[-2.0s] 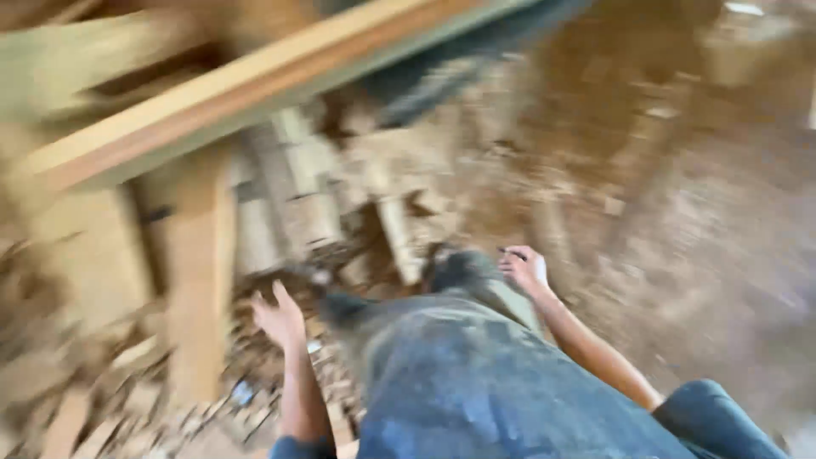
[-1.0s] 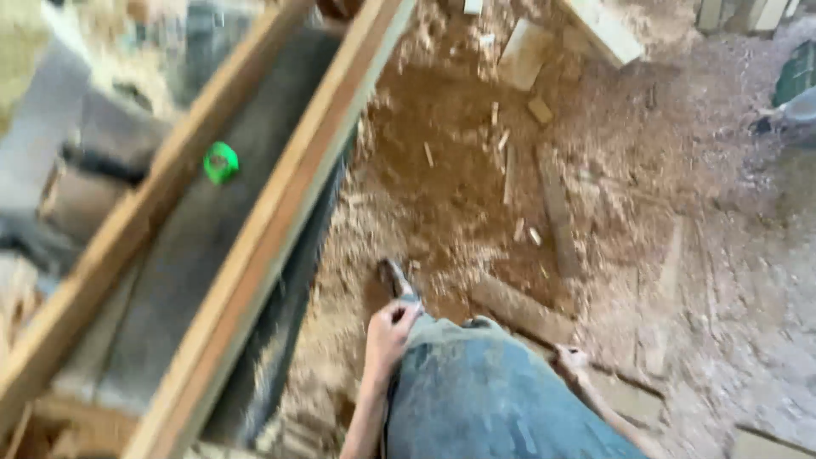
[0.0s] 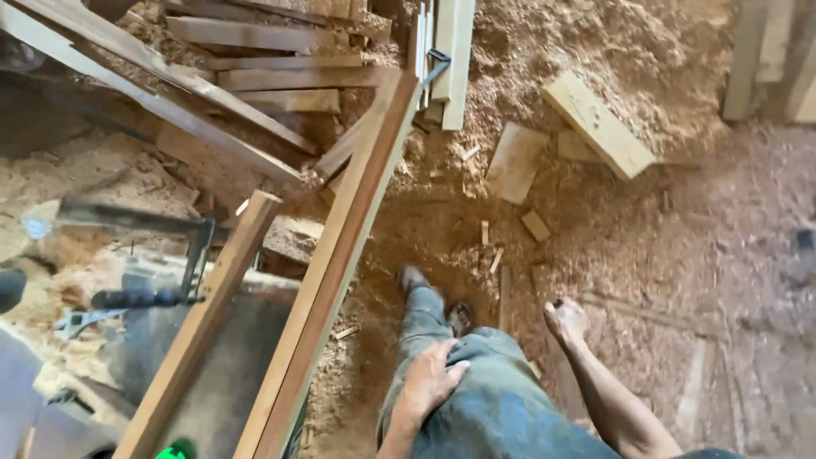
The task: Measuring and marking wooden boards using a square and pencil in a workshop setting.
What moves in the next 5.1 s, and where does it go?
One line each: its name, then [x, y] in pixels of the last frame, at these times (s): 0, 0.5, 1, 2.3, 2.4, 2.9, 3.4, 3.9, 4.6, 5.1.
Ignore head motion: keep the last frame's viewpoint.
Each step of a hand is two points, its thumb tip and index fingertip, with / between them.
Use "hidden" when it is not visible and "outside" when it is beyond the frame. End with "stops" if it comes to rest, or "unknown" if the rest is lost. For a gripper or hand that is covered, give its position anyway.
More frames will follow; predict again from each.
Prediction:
metal try square with black handle: [436, 71] [436, 71] [436, 71] [471, 92] [444, 111] [417, 114] [372, 158] [373, 154] stops
black ballpoint pen: [558, 305] [558, 182] [569, 82] [532, 6] hidden hidden hidden [490, 103] [404, 91] [396, 93]
left hand: [467, 363]/[456, 342] [506, 157]/[502, 160] [460, 82]/[457, 76] [452, 35]/[452, 40] outside [411, 127]/[359, 105] [413, 160]/[383, 131] [411, 154]/[385, 123] stops
right hand: [550, 305]/[554, 316] [583, 150]/[562, 165] [563, 75]/[558, 74] [512, 20]/[508, 29] [488, 63]/[480, 66] [454, 96]/[452, 94] [403, 141]/[402, 143] [465, 114]/[465, 117] [402, 98]/[391, 94] [397, 102]/[387, 98]

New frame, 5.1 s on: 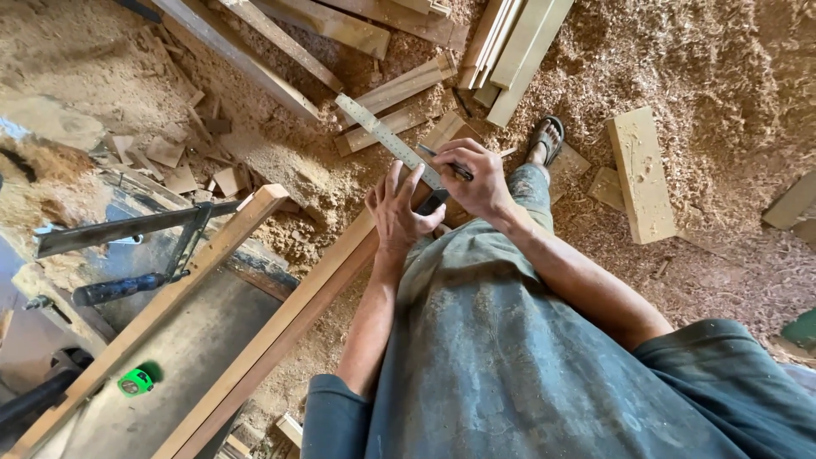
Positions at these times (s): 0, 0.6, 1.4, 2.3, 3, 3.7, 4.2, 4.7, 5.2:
metal try square with black handle: [400, 149] [400, 143] [401, 148] [428, 150] [407, 189] [399, 191] [397, 186] stops
black ballpoint pen: [446, 162] [447, 166] [491, 179] hidden [588, 143] [526, 103] [523, 107] [531, 113] [531, 113]
left hand: [439, 204]/[419, 167] [444, 206]/[424, 163] [442, 209]/[427, 166] [444, 226]/[426, 179] [404, 206]/[395, 198] [413, 176]/[409, 170] stops
right hand: [443, 170]/[434, 165] [445, 172]/[434, 170] [472, 174]/[466, 179] [446, 208]/[439, 199] [530, 165]/[523, 164] [483, 118]/[476, 113] [483, 117]/[478, 111] [493, 119]/[490, 113] [493, 119]/[489, 113]

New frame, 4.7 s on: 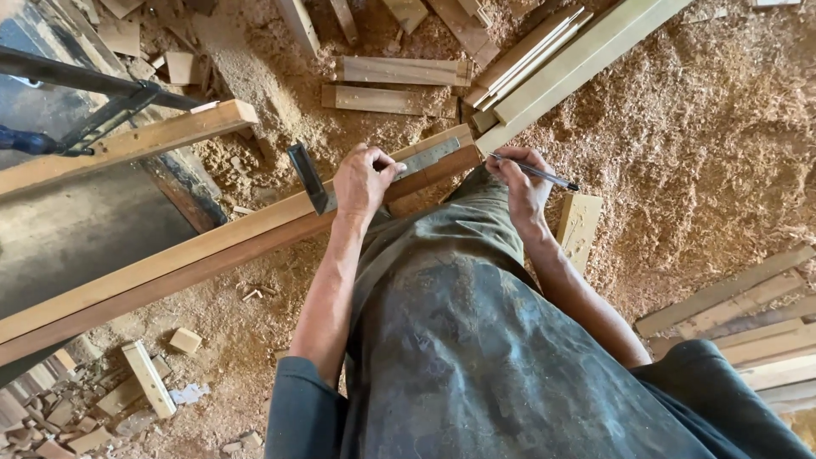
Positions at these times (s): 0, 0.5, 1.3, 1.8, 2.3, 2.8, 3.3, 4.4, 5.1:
black ballpoint pen: [534, 172] [535, 172] [539, 175] [527, 168] [492, 183] [513, 169] [522, 128] [500, 121] [497, 171]
right hand: [500, 159]/[499, 153] [500, 160]/[499, 152] [509, 158]/[507, 151] [508, 144]/[497, 136] [470, 157]/[471, 146] [494, 138]/[484, 138] [487, 136]/[485, 128] [464, 139]/[460, 132] [481, 158]/[474, 144]

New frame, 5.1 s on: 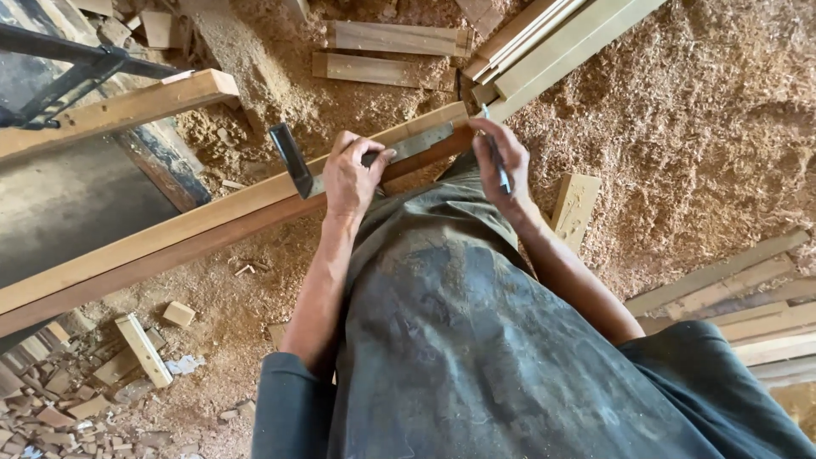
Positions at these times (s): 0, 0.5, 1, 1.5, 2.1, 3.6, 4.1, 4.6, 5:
metal try square with black handle: [372, 158] [375, 158] [374, 159] [375, 159] [372, 158] [385, 148] [427, 117] [434, 104] [432, 105]
black ballpoint pen: [495, 153] [478, 166] [478, 166] [479, 164] [489, 159] [565, 143] [482, 190] [484, 161] [499, 160]
left hand: [393, 155]/[379, 151] [396, 151]/[383, 150] [394, 151]/[382, 149] [394, 151]/[382, 149] [394, 153]/[383, 150] [394, 153]/[392, 141] [425, 103]/[416, 109] [433, 181]/[446, 136] [435, 183]/[445, 133]
right hand: [478, 139]/[470, 123] [458, 158]/[452, 139] [455, 159]/[452, 140] [456, 157]/[455, 135] [469, 141]/[466, 132] [559, 113]/[524, 113] [460, 184]/[454, 189] [459, 158]/[455, 165] [488, 157]/[471, 165]

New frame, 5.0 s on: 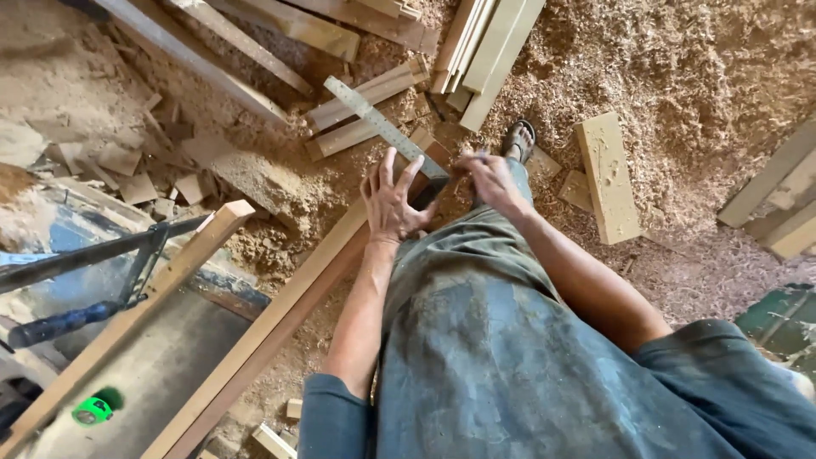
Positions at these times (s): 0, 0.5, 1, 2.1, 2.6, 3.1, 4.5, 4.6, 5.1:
metal try square with black handle: [399, 140] [398, 140] [399, 138] [345, 180] [393, 400] outside outside outside outside
black ballpoint pen: [477, 156] [463, 150] [459, 140] [514, 241] [441, 353] outside outside outside outside
left hand: [436, 201]/[421, 157] [433, 202]/[420, 158] [435, 200]/[421, 158] [393, 248]/[363, 220] outside/[398, 435] outside outside outside outside
right hand: [465, 158]/[456, 172] [462, 143]/[449, 143] [453, 146]/[452, 148] [493, 261]/[500, 224] [438, 330]/[418, 331] [388, 453]/outside outside outside outside

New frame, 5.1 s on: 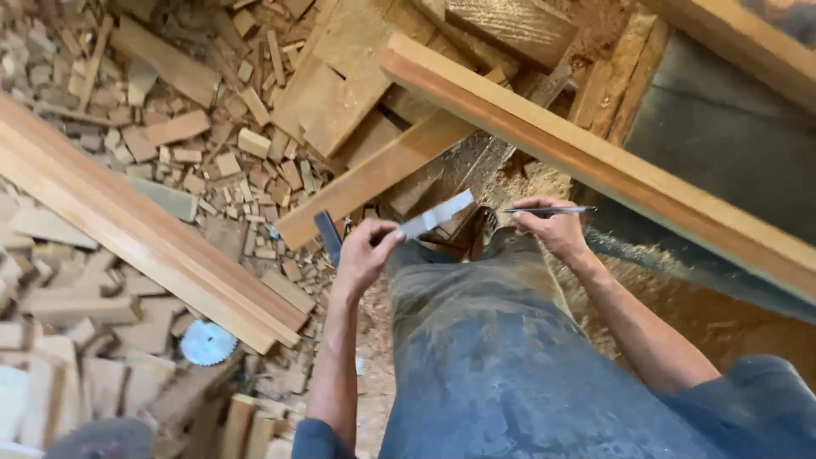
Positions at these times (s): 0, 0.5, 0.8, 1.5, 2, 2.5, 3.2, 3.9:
metal try square with black handle: [402, 232] [343, 61] [364, 41] [363, 35] [358, 32] [350, 32] stops
black ballpoint pen: [548, 210] [465, 185] [473, 117] [460, 71] [438, 60] [430, 51] stops
left hand: [402, 235]/[399, 226] [353, 62]/[357, 60] [369, 45]/[378, 47] [367, 36]/[383, 39] stops
right hand: [515, 217]/[515, 204] [439, 168]/[444, 163] [450, 101]/[454, 95] [435, 58]/[436, 53] [421, 46]/[421, 38] [402, 43]/[405, 40] stops

